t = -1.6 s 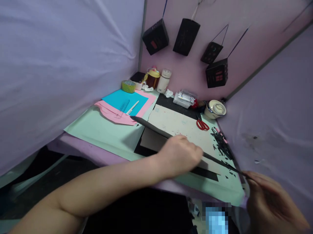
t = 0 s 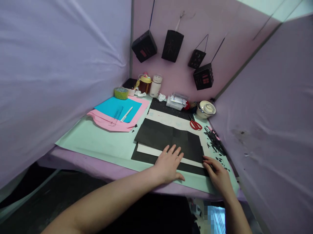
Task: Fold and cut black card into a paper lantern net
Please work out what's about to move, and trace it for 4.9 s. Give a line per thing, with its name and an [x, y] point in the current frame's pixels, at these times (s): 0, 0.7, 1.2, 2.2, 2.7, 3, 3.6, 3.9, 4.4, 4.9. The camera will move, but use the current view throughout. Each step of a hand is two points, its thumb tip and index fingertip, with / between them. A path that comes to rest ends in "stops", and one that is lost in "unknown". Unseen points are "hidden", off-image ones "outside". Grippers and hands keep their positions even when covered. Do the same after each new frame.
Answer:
left hand: [188, 178]/[184, 153] [191, 166]/[185, 148] [192, 163]/[184, 145] [178, 149]/[171, 136] unknown
right hand: [205, 163]/[204, 162] [186, 153]/[184, 143] [187, 141]/[185, 132] [179, 141]/[183, 133] [187, 137]/[187, 131] [187, 138]/[187, 132] stops

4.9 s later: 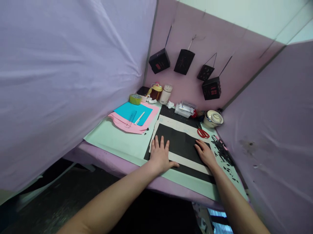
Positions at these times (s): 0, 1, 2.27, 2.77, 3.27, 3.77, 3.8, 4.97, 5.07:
red-handled scissors: [202, 133] [202, 133] [202, 133] [201, 131] [201, 129] [181, 142] [181, 142] [167, 141] [166, 141]
left hand: [180, 163]/[168, 140] [167, 163]/[165, 146] [162, 143]/[167, 140] [165, 143]/[169, 142] [164, 142]/[168, 142] [166, 142]/[170, 141] [166, 142]/[170, 141] [163, 141]/[166, 139] [163, 141]/[165, 137]
right hand: [196, 145]/[196, 141] [170, 156]/[166, 150] [171, 155]/[167, 153] [199, 127]/[200, 127] [196, 128]/[194, 128] [178, 140]/[176, 138] [177, 140]/[176, 138] [162, 140]/[164, 140] [161, 140]/[163, 140]

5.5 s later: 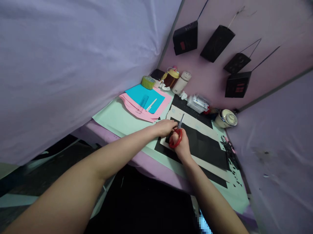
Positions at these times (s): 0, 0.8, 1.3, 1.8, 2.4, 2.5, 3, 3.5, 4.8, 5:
folded black card sheet: [197, 144] [197, 144] [196, 138] [197, 139] [196, 138] [197, 139] [194, 138] [196, 138] [187, 135] [188, 135]
red-handled scissors: [177, 134] [183, 133] [201, 140] [196, 141] [206, 145] [208, 146] [223, 152] [234, 156] [226, 152] [228, 153]
left hand: [174, 130]/[174, 130] [173, 129]/[174, 127] [183, 153]/[185, 143] [181, 164]/[183, 146] [180, 164]/[183, 147] [181, 163]/[183, 147] [180, 163]/[184, 147] [179, 161]/[182, 146] [207, 159]/[207, 157] [207, 159]/[207, 157]
right hand: [174, 132]/[175, 132] [179, 129]/[180, 127] [195, 138]/[194, 136] [188, 140]/[189, 136] [199, 144]/[198, 141] [201, 145]/[200, 142] [216, 151]/[215, 148] [225, 154]/[227, 154] [216, 151]/[214, 147] [218, 152]/[217, 149]

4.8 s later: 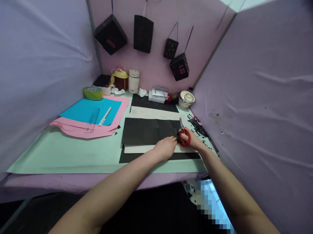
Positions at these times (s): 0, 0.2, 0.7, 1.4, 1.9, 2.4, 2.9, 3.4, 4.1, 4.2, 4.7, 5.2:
red-handled scissors: [184, 134] [186, 134] [191, 133] [194, 135] [192, 135] [193, 135] [193, 135] [194, 135] [193, 134] [192, 135] stops
left hand: [176, 146]/[177, 143] [175, 146]/[177, 144] [175, 146]/[177, 143] [189, 154]/[183, 146] [192, 156]/[186, 144] [192, 157]/[187, 144] [193, 157]/[188, 144] [193, 156]/[187, 144] [192, 154]/[185, 145] stops
right hand: [181, 135]/[179, 132] [183, 135]/[182, 133] [188, 134]/[188, 131] [191, 134]/[189, 132] [189, 135]/[188, 132] unknown

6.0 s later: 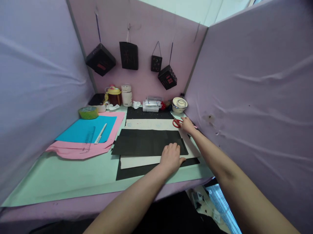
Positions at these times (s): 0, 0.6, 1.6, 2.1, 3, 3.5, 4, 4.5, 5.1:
folded black card sheet: [151, 142] [150, 143] [167, 123] [149, 137] [174, 143] [155, 150] [154, 151] [155, 148] [155, 148]
left hand: [185, 158]/[180, 148] [185, 158]/[184, 147] [157, 136]/[161, 118] [99, 139]/[108, 127] [117, 147]/[121, 144] [108, 167]/[131, 156] [123, 170]/[131, 156] [124, 162]/[131, 154] [123, 163]/[129, 155]
right hand: [179, 123]/[179, 120] [185, 158]/[182, 147] [200, 157]/[214, 147] [192, 144]/[188, 138] [208, 141]/[208, 136] [192, 156]/[184, 144] [187, 157]/[180, 149] [187, 151]/[182, 149] [189, 153]/[183, 150]

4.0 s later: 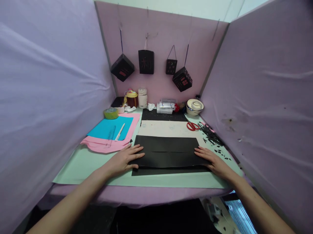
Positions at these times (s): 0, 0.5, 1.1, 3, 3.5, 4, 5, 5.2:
folded black card sheet: [167, 151] [168, 149] [169, 149] [170, 140] [171, 138] stops
left hand: [138, 166]/[145, 154] [139, 159]/[145, 152] [138, 160]/[144, 153] [143, 133]/[135, 141] [141, 127]/[139, 133] [141, 123]/[140, 130] [142, 132]/[139, 121] [142, 134]/[138, 121]
right hand: [202, 162]/[194, 153] [203, 155]/[196, 152] [204, 157]/[198, 154] [202, 139]/[203, 143] [203, 134]/[203, 138] [205, 130]/[204, 133] [202, 128]/[210, 119] [198, 134]/[203, 120]

